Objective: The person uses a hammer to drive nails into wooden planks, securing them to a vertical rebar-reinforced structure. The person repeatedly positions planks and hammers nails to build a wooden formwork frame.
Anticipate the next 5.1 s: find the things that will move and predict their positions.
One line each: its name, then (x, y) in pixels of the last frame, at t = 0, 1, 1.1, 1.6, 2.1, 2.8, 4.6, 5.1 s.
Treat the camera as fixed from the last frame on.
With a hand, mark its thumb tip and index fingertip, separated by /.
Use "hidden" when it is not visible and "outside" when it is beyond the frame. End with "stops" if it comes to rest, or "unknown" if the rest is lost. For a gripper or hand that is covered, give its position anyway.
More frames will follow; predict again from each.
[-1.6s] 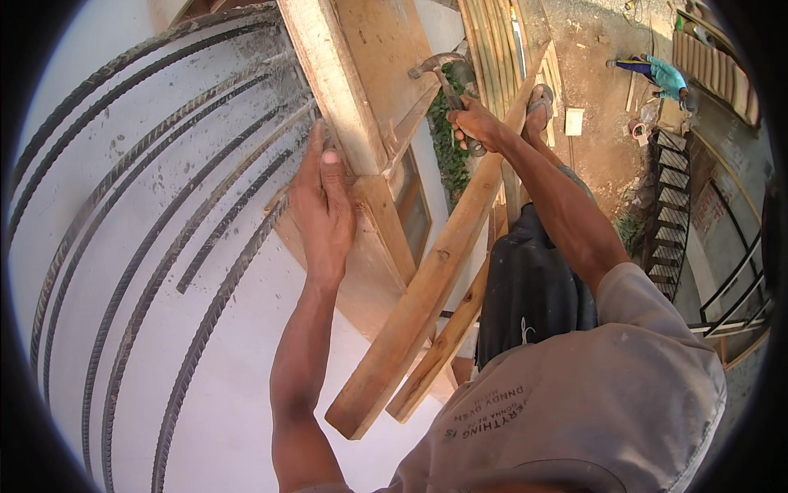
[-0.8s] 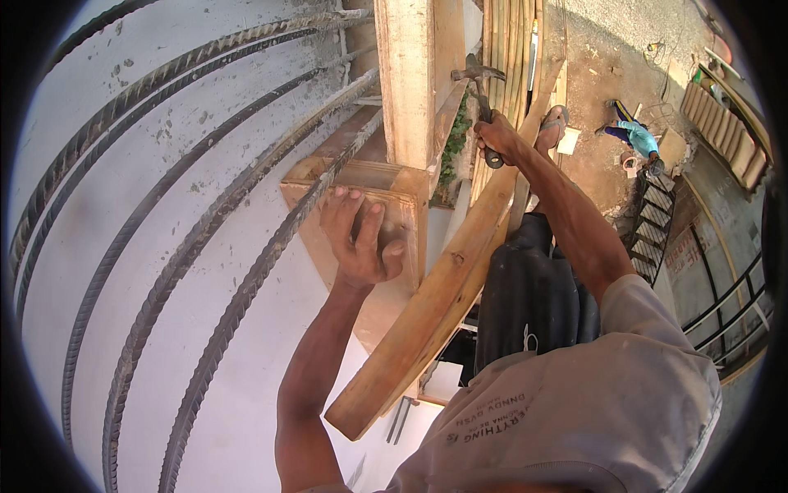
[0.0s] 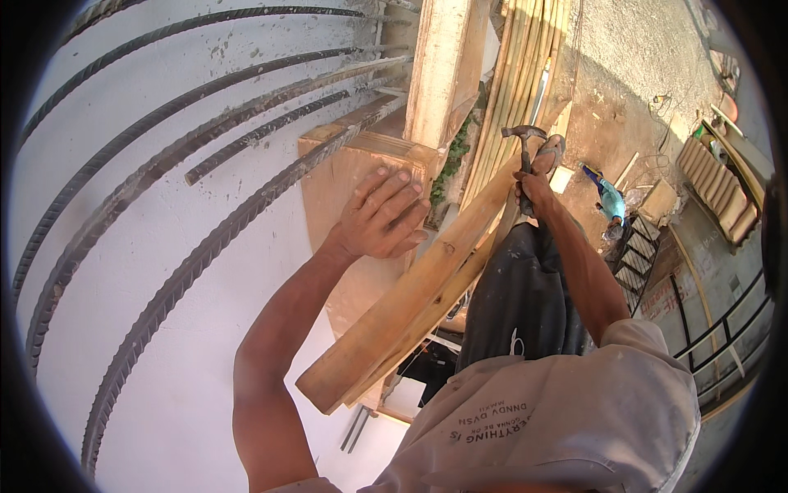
claw hammer: (526, 163) (512, 165) (515, 147) (498, 111) (486, 120) (484, 123) (466, 199) (478, 199)
left hand: (426, 232)/(421, 201) (430, 207)/(420, 168) (426, 197)/(409, 146) (416, 194)/(398, 146) (412, 185)/(396, 144) (406, 186)/(387, 154) (333, 199)/(290, 150) unknown
right hand: (515, 171)/(517, 179) (507, 178)/(506, 181) (513, 164)/(510, 166) (494, 123)/(492, 120) (480, 131)/(477, 128) (477, 137)/(476, 129) (478, 222)/(460, 206) (485, 220)/(488, 210)

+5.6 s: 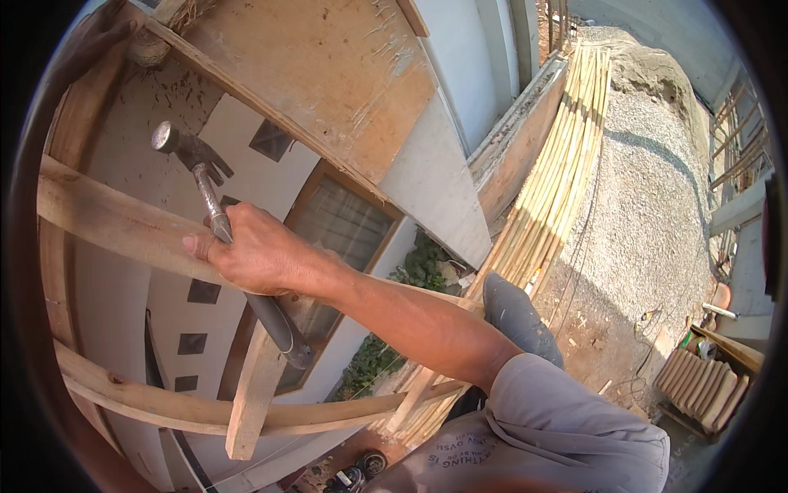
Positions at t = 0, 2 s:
claw hammer: (219, 222) (210, 344)
right hand: (192, 248)/(232, 264) (204, 362)/(234, 346)

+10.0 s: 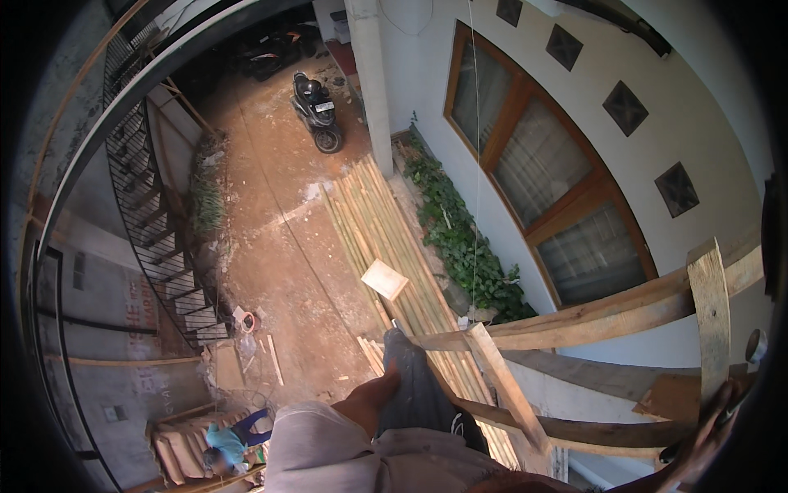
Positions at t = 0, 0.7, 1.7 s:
left hand: (404, 352)/(407, 360) (399, 354)/(397, 362) (649, 444)/(627, 442)

